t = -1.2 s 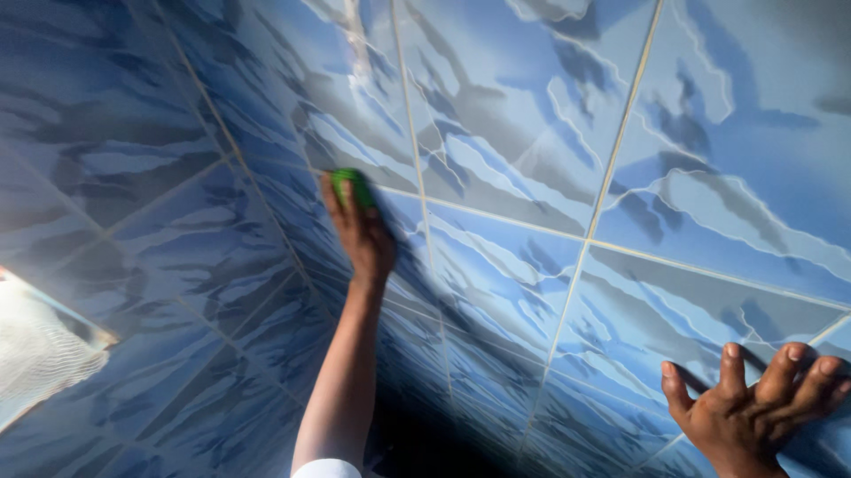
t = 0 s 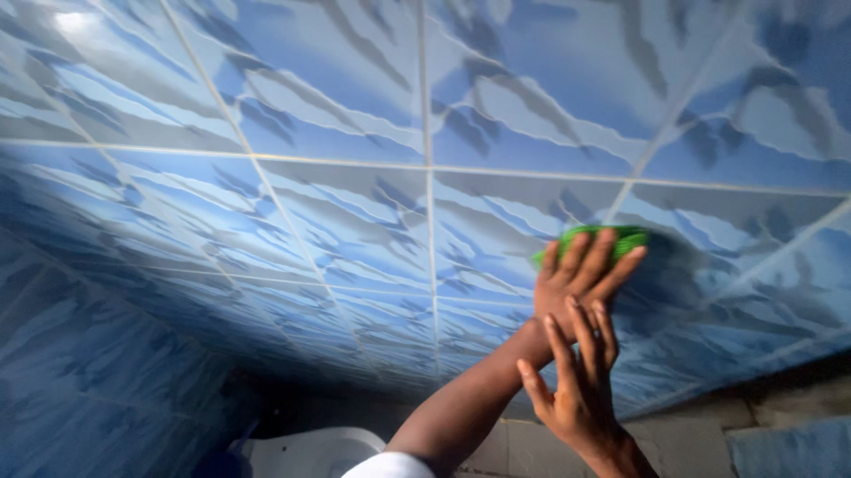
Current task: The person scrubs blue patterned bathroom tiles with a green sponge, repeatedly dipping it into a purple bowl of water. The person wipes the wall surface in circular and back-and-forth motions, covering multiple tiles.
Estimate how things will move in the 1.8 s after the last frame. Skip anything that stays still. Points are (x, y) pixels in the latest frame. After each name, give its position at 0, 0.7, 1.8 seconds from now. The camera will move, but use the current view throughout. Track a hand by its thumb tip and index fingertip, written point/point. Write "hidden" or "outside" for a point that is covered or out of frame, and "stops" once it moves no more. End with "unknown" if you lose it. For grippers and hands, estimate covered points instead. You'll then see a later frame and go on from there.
green sponge: (596, 244) (529, 301) (216, 424)
left hand: (607, 270)/(640, 247) (533, 332)/(555, 311) (187, 426)/(204, 408)
right hand: (520, 360)/(550, 316) (500, 374)/(518, 334) (238, 448)/(239, 408)

